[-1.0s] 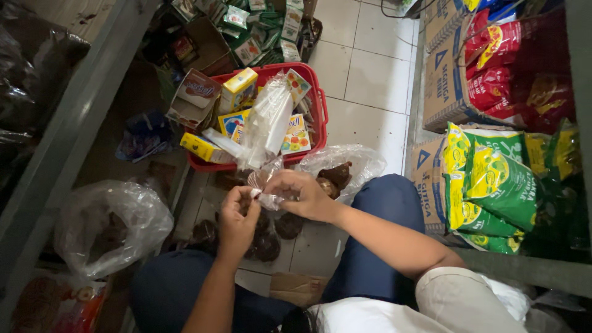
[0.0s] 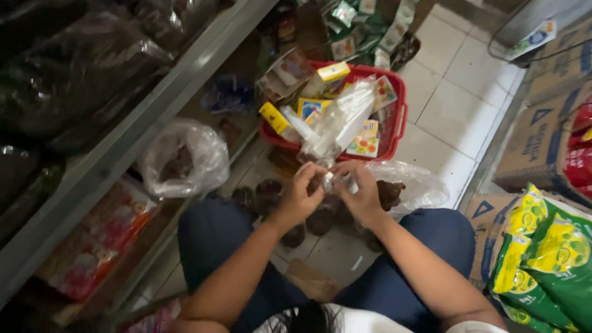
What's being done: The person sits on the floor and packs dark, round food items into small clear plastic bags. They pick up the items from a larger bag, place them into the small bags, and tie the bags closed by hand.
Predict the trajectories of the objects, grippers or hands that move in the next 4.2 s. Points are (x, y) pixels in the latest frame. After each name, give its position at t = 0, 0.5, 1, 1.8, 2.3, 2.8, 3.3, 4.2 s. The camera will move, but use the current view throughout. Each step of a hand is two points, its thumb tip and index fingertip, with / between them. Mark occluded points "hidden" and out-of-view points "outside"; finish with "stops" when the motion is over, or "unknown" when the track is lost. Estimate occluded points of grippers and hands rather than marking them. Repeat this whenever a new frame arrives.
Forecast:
small clear bag of dark round food: (330, 185) (333, 189) (325, 187) (315, 190) (317, 213) (295, 219) (301, 226) (301, 226)
left hand: (322, 188)/(325, 174) (328, 190)/(332, 180) (318, 173)/(322, 172) (329, 197)/(322, 165) (316, 220)/(316, 205) (291, 218)/(285, 201) (291, 197)/(290, 176) (317, 174)/(298, 152)
right hand: (335, 183)/(339, 173) (335, 180)/(339, 178) (329, 183)/(331, 177) (321, 196)/(319, 188) (325, 223)/(324, 217) (308, 223)/(308, 217) (302, 182)/(302, 172) (306, 158)/(305, 152)

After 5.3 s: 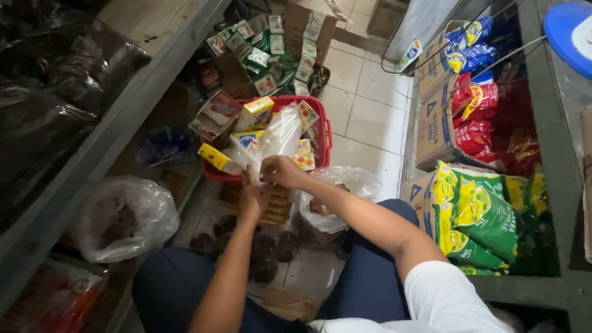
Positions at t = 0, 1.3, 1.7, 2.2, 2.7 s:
empty small clear plastic bag: (256, 165) (276, 176) (278, 181) (272, 180) (289, 187)
left hand: (269, 184)/(247, 164) (242, 175)/(242, 165) (256, 183)/(256, 175) (252, 183)/(251, 177) (275, 192)/(272, 189)
right hand: (264, 179)/(264, 176) (298, 156)/(294, 152) (292, 166)/(286, 163) (291, 175)/(284, 154) (305, 150)/(301, 146)

